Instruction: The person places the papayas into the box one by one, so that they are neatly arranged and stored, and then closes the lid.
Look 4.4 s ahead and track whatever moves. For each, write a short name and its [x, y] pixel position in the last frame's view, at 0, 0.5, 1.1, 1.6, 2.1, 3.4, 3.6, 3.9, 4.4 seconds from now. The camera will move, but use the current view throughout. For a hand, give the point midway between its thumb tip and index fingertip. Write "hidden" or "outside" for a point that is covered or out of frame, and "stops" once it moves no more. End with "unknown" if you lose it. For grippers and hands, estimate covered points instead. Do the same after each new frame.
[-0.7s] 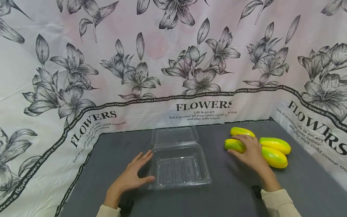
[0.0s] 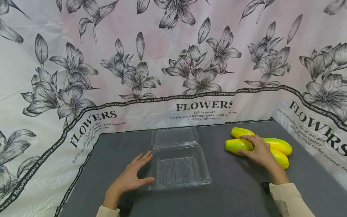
yellow-green papaya: [239, 146] [237, 148] [235, 145] [221, 140] [207, 137] [169, 150] [167, 153] [167, 156] [166, 157]
right hand: [240, 143] [238, 144] [235, 142] [224, 137] [210, 134] [172, 149] [171, 151] [170, 154] [169, 156]

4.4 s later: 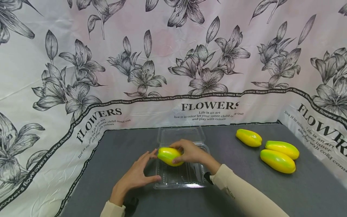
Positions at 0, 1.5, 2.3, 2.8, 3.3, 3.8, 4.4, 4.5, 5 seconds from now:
right hand: [173, 155] [176, 153] [197, 142] [215, 139] [232, 135] [243, 132] [248, 131] stops

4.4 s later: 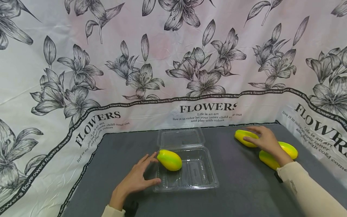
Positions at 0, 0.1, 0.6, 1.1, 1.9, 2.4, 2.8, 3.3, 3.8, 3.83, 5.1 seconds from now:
yellow-green papaya: [247, 138] [247, 138] [247, 138] [247, 138] [244, 136] [236, 133] [230, 134] [220, 134] [210, 137] [209, 137] [183, 159]
right hand: [246, 132] [247, 132] [248, 132] [248, 133] [244, 131] [237, 129] [232, 130] [222, 131] [213, 134] [212, 135] [185, 157]

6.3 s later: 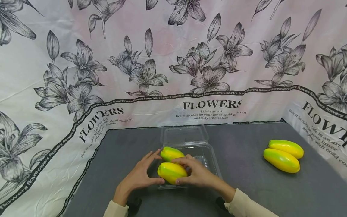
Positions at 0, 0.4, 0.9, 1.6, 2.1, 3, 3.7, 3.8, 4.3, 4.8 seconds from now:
right hand: [176, 171] [177, 171] [178, 171] [184, 165] [201, 153] [242, 140] [276, 140] [279, 142] [283, 151] [282, 154]

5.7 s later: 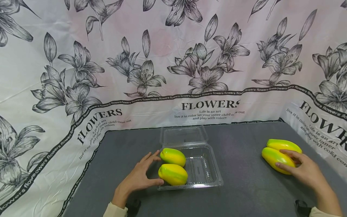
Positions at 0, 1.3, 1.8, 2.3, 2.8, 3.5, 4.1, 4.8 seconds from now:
yellow-green papaya: [279, 161] [233, 146] [215, 146] [203, 149] [195, 155] stops
right hand: [279, 156] [238, 143] [220, 144] [207, 147] [199, 153] [199, 155] [199, 154] [201, 152]

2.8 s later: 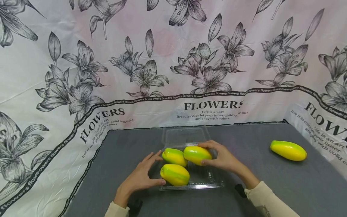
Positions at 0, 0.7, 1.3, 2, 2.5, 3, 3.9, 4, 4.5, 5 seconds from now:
right hand: [201, 153] [202, 155] [201, 155] [204, 153] [214, 149] [225, 148] [259, 145] [264, 145] [284, 144] [288, 141]

